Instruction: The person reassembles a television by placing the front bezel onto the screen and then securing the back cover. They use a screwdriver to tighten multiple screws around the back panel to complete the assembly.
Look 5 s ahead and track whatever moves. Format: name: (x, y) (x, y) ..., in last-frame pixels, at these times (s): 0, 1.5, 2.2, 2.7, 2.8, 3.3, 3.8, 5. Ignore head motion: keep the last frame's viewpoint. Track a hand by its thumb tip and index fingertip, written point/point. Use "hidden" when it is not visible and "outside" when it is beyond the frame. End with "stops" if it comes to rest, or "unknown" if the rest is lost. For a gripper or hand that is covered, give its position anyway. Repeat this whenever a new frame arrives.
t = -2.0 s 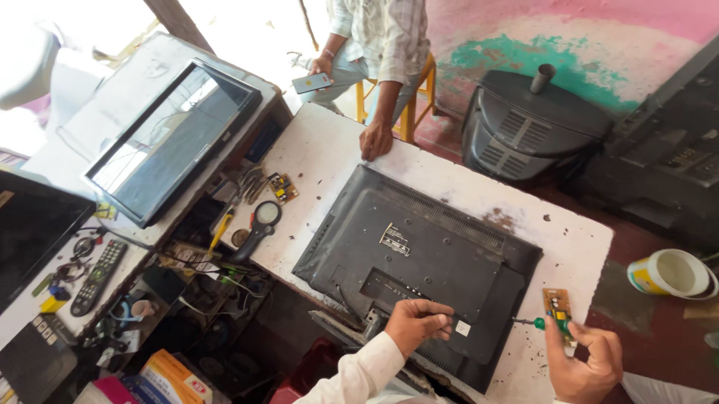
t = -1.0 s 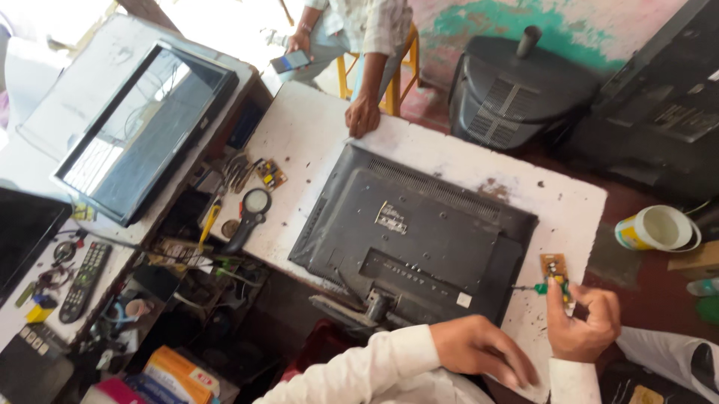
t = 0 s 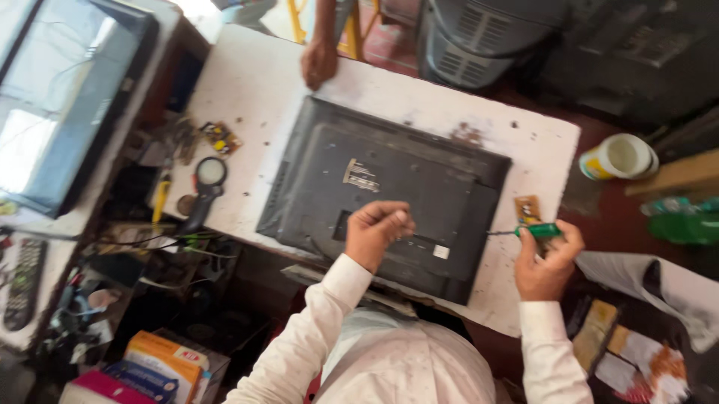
green-handled screwdriver: (528, 231) (554, 174) (523, 149) (526, 144) (513, 138) (521, 123) (516, 120) (514, 127)
left hand: (400, 212)/(403, 205) (435, 222)/(428, 205) (358, 229)/(357, 218) (442, 285)/(455, 256) (493, 309)/(512, 276) (218, 232)/(241, 197) (466, 322)/(502, 288) (236, 203)/(237, 196)
right hand: (522, 232)/(564, 222) (553, 174)/(587, 164) (513, 150)/(541, 125) (529, 138)/(545, 142) (520, 132)/(533, 136) (525, 117)/(529, 121) (531, 114)/(539, 115) (519, 112)/(526, 111)

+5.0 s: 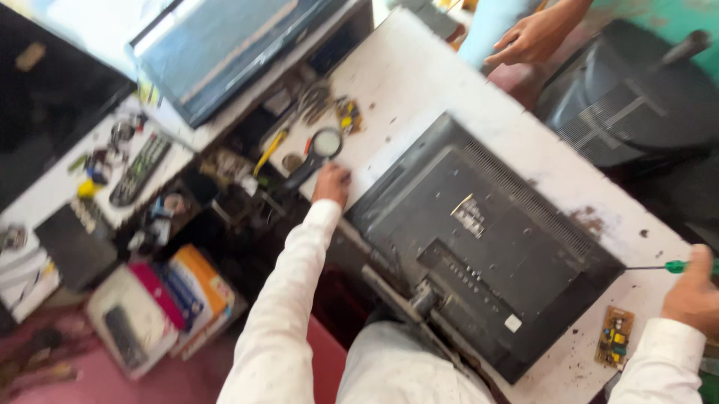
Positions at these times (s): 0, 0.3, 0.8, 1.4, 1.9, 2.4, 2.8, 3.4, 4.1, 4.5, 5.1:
green-handled screwdriver: (676, 267) (675, 275) (677, 280) (681, 279) (692, 299) (683, 302) (679, 298) (657, 297) (634, 292) (641, 291) (634, 230)
left hand: (346, 178)/(351, 173) (349, 180)/(352, 179) (350, 176)/(348, 172) (388, 219)/(388, 212) (460, 276)/(460, 272) (475, 292)/(476, 288) (482, 290)/(484, 286) (531, 260)/(536, 257) (529, 260)/(532, 256) (535, 266)/(537, 251) (479, 272)/(494, 258)
right hand: (694, 257)/(701, 259) (697, 267)/(708, 286) (704, 284)/(703, 295) (704, 278)/(715, 298) outside (703, 292)/outside (699, 287)/outside (666, 296)/outside (638, 291)/(704, 296) (643, 290)/(707, 293) (625, 227)/(670, 218)

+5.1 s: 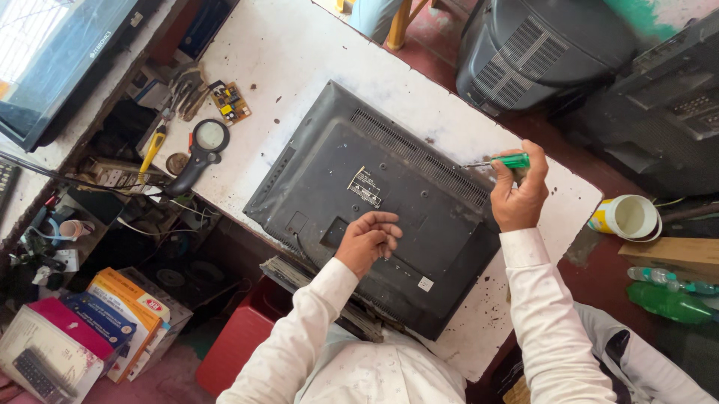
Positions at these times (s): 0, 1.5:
green-handled screwdriver: (502, 163) (486, 157)
left hand: (383, 236)/(395, 219) (360, 253)/(373, 241)
right hand: (496, 161)/(526, 143) (485, 139)/(510, 158)

